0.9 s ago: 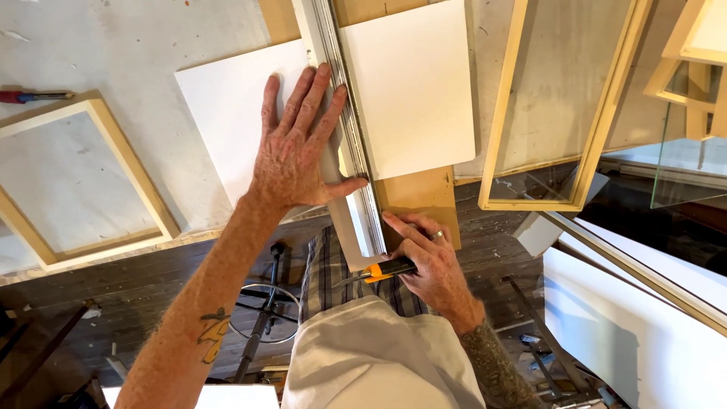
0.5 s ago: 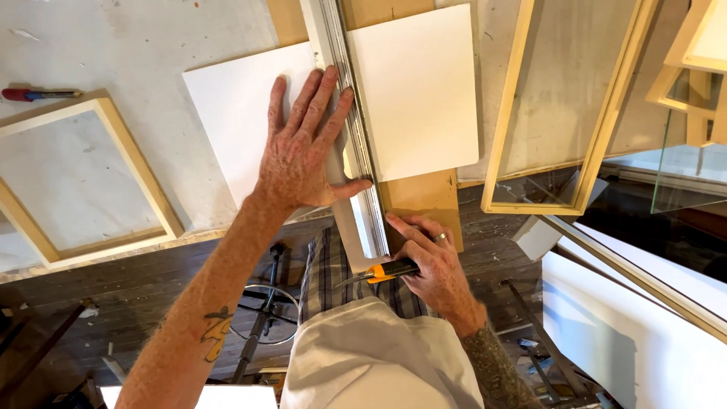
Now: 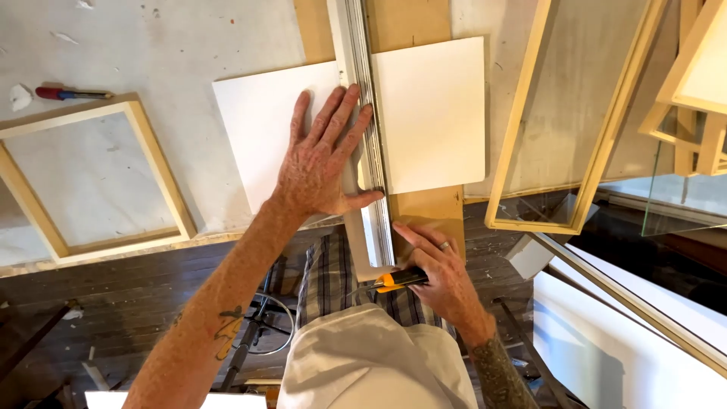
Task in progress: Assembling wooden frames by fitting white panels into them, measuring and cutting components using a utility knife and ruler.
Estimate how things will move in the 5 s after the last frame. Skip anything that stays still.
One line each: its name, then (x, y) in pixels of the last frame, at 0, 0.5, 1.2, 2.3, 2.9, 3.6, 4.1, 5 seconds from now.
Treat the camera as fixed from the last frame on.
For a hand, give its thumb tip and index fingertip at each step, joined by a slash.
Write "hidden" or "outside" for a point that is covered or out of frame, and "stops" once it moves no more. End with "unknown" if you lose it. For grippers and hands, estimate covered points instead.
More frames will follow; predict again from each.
orange and black utility knife: (395, 279) (395, 279) (395, 277) (421, 168) (394, 113) (415, 144) (404, 237) (412, 252)
right hand: (393, 276)/(409, 272) (398, 272)/(409, 268) (398, 269)/(413, 269) (411, 192)/(428, 162) (388, 147)/(402, 101) (408, 184)/(421, 137) (400, 270)/(414, 232) (407, 279)/(423, 243)

